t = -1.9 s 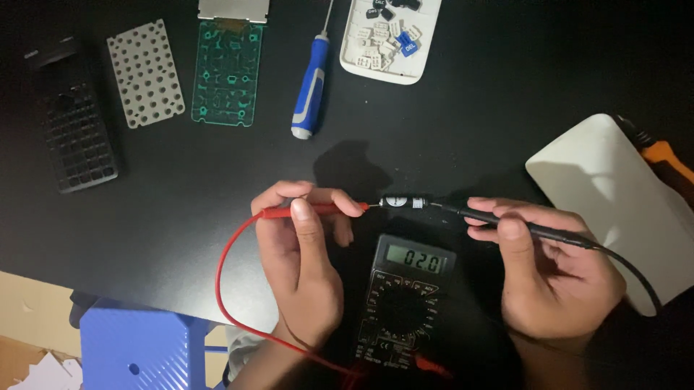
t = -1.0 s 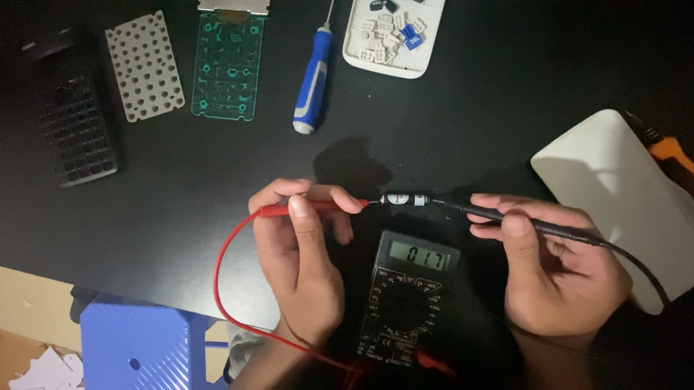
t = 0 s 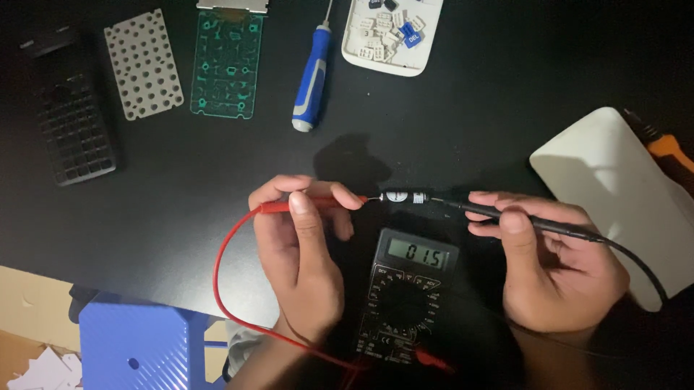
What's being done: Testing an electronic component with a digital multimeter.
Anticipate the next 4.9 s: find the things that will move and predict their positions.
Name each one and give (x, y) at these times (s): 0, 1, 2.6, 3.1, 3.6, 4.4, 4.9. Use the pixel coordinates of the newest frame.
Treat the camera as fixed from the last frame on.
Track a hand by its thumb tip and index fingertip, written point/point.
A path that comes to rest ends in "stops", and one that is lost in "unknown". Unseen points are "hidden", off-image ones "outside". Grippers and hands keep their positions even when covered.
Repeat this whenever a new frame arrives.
red multimeter probe: (312, 204) (313, 202) (300, 203) (343, 180) (327, 202) (350, 296) (343, 276)
black multimeter probe: (523, 220) (526, 220) hidden hidden hidden (471, 223) (460, 186)
small black cylindrical battery: (403, 197) (403, 197) (406, 193) (428, 205) (439, 185) (430, 177) (357, 135)
black digital multimeter: (404, 301) (404, 301) (404, 301) (404, 301) (404, 301) (413, 332) (407, 305)
left hand: (297, 200)/(309, 189) (296, 202)/(308, 189) (387, 211)/(329, 197) (415, 211)/(358, 140) (401, 218)/(343, 165) (390, 367)/(410, 331) (394, 343)/(404, 303)
right hand: (506, 209)/(503, 200) (514, 211)/(510, 204) (680, 198)/outside unknown

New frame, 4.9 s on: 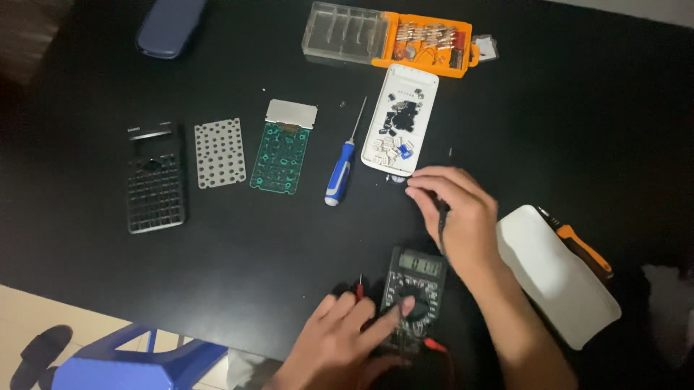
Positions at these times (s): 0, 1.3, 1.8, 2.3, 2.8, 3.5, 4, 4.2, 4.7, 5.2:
red multimeter probe: (359, 295) (352, 265) (345, 262) (356, 263) (325, 277) (334, 257) stops
black multimeter probe: (442, 217) (474, 280) (445, 296) (470, 312) (522, 325) hidden hidden hidden hidden hidden
small black cylindrical battery: (401, 179) (423, 160) stops
black digital multimeter: (411, 300) (410, 243) (398, 254) (411, 249) (421, 246) (427, 244) (431, 231) stops
left hand: (399, 339)/(408, 301) (406, 293)/(397, 247) (388, 299)/(383, 262) (390, 297)/(383, 255) (320, 349)/(352, 320) (417, 273)/(409, 227) (424, 262)/(417, 206) stops
right hand: (414, 187)/(412, 185) (435, 252)/(436, 236) (413, 266)/(409, 261) (438, 292)/(436, 282) (547, 344)/(529, 315) (427, 250)/(436, 232) (430, 228)/(443, 243) (435, 223)/(441, 241) (437, 224)/(452, 203) (431, 241)/(452, 224)

